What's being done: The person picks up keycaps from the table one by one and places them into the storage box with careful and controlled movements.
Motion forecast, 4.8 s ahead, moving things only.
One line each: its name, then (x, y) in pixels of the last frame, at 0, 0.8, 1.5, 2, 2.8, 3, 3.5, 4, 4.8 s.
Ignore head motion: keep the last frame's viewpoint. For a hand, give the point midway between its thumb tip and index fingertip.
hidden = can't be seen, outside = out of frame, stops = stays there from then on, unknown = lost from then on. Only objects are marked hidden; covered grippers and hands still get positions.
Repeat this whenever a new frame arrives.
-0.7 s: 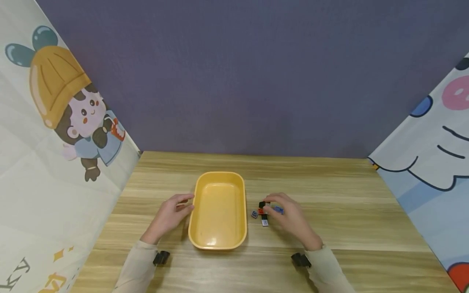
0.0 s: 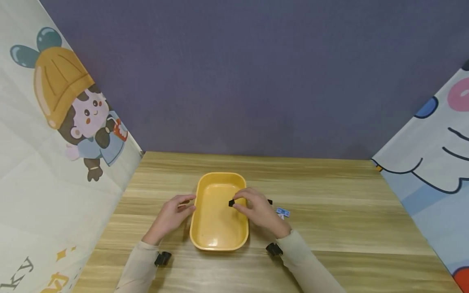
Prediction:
long blue keycap: (283, 212) (283, 212) (283, 212) (283, 212) (283, 211) (283, 212) (283, 211) (279, 203) (244, 196)
right hand: (235, 204) (236, 205) (275, 206) (289, 211) (291, 216) (291, 216) (292, 216) (287, 207) (252, 199)

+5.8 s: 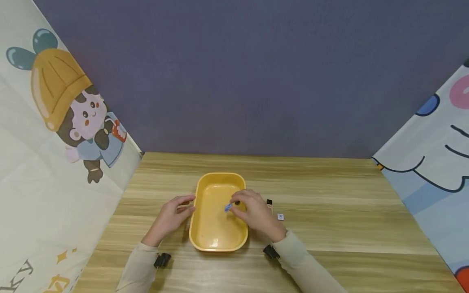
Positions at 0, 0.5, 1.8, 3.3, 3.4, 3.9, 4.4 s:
long blue keycap: (229, 208) (233, 218) stops
white keycap: (281, 216) (281, 216) (281, 216) (280, 214) (278, 212) (263, 202) (238, 200)
right hand: (231, 207) (240, 206) (288, 211) (283, 218) (282, 215) (266, 206) (242, 203)

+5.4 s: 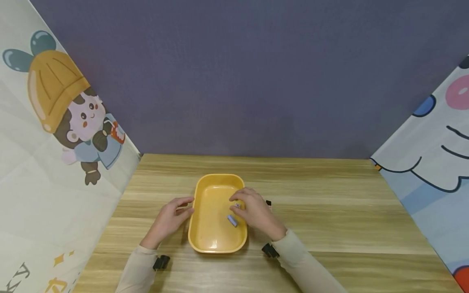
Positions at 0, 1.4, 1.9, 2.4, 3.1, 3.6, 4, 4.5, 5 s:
pink keycap: (269, 211) (269, 211) (269, 211) (269, 211) (269, 210) (269, 207) (263, 203) (246, 200) (227, 205)
right hand: (231, 206) (275, 204) (276, 210) (274, 213) (273, 213) (272, 210) (267, 205) (248, 201) (228, 207)

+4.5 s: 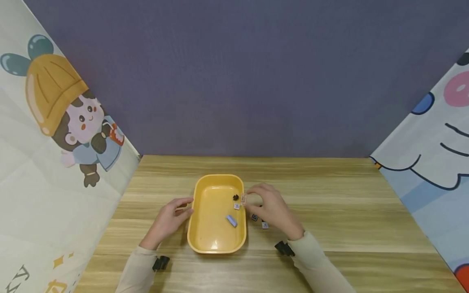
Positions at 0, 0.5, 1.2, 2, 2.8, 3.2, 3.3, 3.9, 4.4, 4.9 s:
pink keycap: (244, 200) (225, 206) (224, 217) stops
black keycap: (267, 203) (267, 203) (267, 203) (267, 203) (267, 203) (267, 202) (267, 202) (266, 201) (258, 199) (243, 201)
right hand: (247, 202) (226, 208) (221, 209) (256, 202) (272, 205) (271, 205) (271, 205) (270, 206) (262, 203) (246, 204)

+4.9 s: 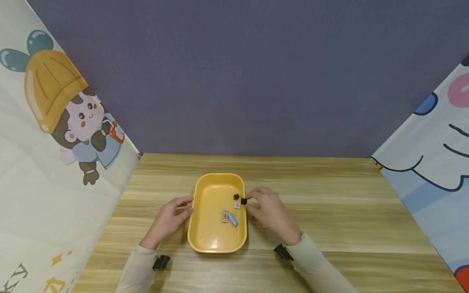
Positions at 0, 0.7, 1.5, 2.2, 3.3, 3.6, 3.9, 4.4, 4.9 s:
black keycap: (244, 201) (232, 204) (236, 211) stops
black keycap: (263, 207) (263, 207) (263, 207) (263, 207) (263, 207) (262, 206) (261, 206) (260, 203) (250, 200)
right hand: (247, 204) (234, 206) (243, 203) (270, 203) (267, 209) (266, 209) (265, 209) (263, 206) (254, 203)

